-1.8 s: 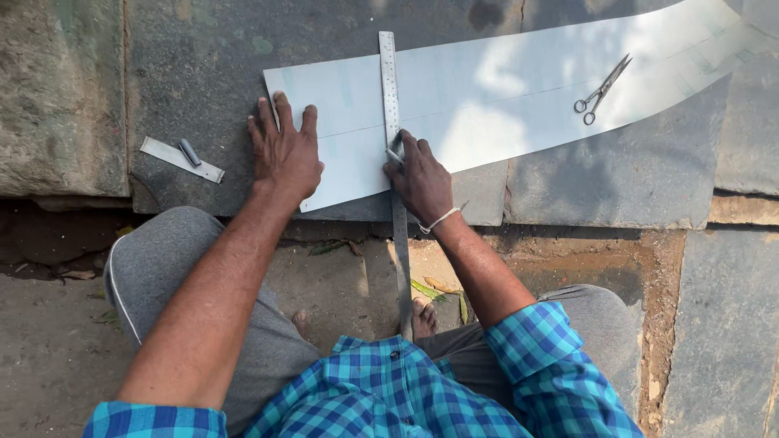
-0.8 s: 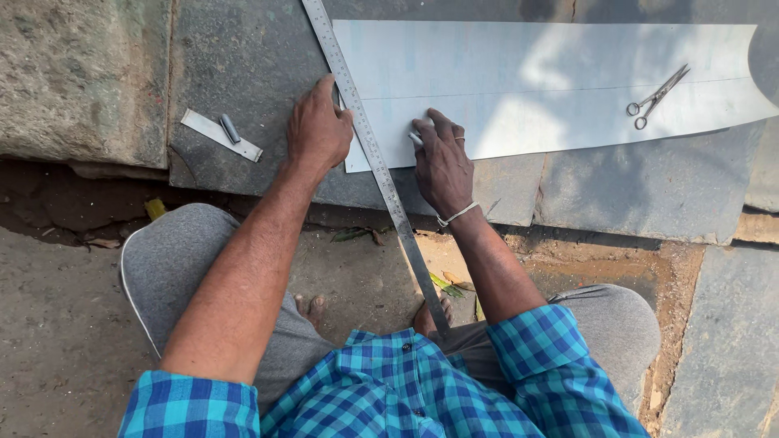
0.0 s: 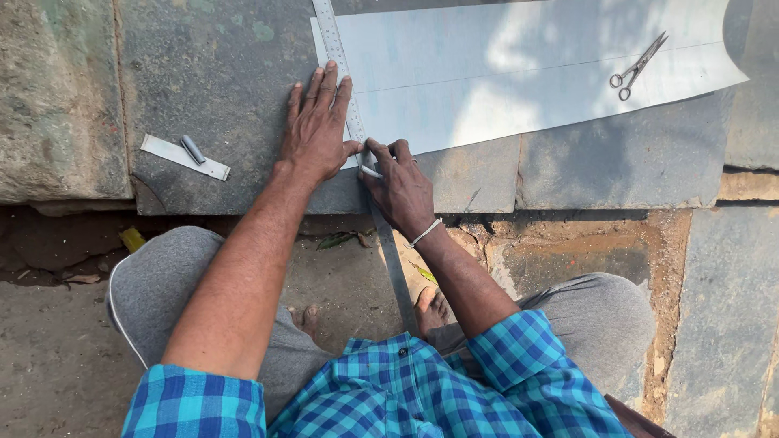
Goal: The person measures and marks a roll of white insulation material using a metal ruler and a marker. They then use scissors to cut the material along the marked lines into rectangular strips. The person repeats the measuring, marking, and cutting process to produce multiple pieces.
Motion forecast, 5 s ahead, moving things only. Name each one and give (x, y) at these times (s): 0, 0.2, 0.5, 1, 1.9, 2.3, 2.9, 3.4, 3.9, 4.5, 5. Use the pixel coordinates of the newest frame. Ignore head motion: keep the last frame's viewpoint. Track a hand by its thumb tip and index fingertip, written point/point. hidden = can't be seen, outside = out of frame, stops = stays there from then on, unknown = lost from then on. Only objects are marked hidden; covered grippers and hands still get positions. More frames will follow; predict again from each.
long steel ruler: (363, 158) (361, 159) (340, 163) (343, 166) stops
grey marker pen: (372, 173) (370, 176) (354, 192) (370, 201) (357, 233) stops
left hand: (363, 150)/(345, 76) (357, 150)/(339, 73) (335, 145)/(323, 66) (344, 150)/(326, 63) stops
right hand: (362, 175)/(372, 139) (359, 181)/(369, 141) (345, 196)/(354, 155) (364, 211)/(370, 180) (352, 245)/(367, 175) stops

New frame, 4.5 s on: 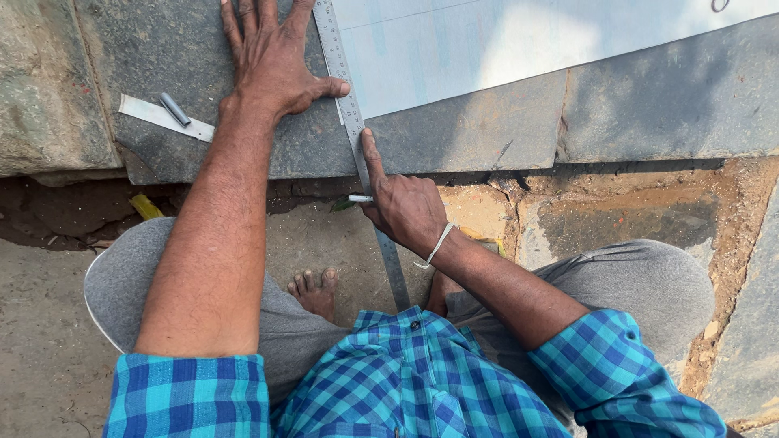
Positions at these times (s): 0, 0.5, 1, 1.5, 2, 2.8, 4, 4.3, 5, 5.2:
long white insulation sheet: (560, 18) (560, 18) (560, 18) (560, 18) (560, 18) (560, 18) (560, 18) (560, 18) (560, 18) outside
long steel ruler: (353, 123) (352, 120) (353, 122) (353, 121) (354, 123) (358, 128) (347, 103) (346, 99) (328, 104) (315, 106)
grey marker pen: (363, 198) (365, 199) (364, 198) (371, 180) (410, 124) (387, 122) outside outside (441, 44) (467, 20)
right hand: (368, 208)/(376, 133) (367, 207)/(377, 131) (368, 209)/(377, 130) (362, 189)/(381, 117) (400, 96)/(410, 107) (386, 132)/(385, 116) outside outside (439, 50)/(437, 25) (462, 28)/outside

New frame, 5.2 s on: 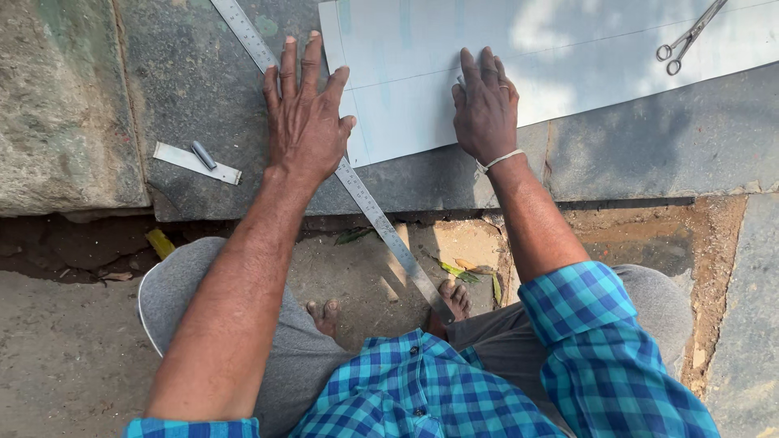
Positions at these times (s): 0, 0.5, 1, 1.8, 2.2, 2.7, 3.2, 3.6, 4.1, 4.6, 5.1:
long white insulation sheet: (554, 49) (554, 92) (544, 100) stops
grey marker pen: (461, 83) (448, 130) (448, 140) (444, 140) (439, 140) (438, 137) (442, 137) (445, 136) (445, 136) (444, 136) (429, 134)
small white strip with green print: (197, 163) (197, 163) (197, 163) (199, 164) (197, 168) (346, 83) (346, 86) (354, 77) (354, 77) (353, 76) (340, 79)
left hand: (351, 124)/(338, 68) (351, 145)/(340, 78) (313, 128)/(303, 104) (203, 168)/(152, 131) (200, 168)/(168, 142) (348, 91)/(347, 72) (357, 109)/(347, 81) (359, 100)/(343, 69) (358, 91)/(351, 71) (350, 91)/(352, 68) (343, 96)/(335, 76)
right hand: (457, 89)/(465, 51) (444, 133)/(461, 91) (444, 143)/(460, 101) (442, 143)/(459, 103) (440, 144)/(457, 105) (438, 141)/(457, 103) (439, 143)/(459, 103) (443, 142)/(463, 101) (443, 141)/(462, 100) (442, 141)/(462, 101) (431, 139)/(453, 98)

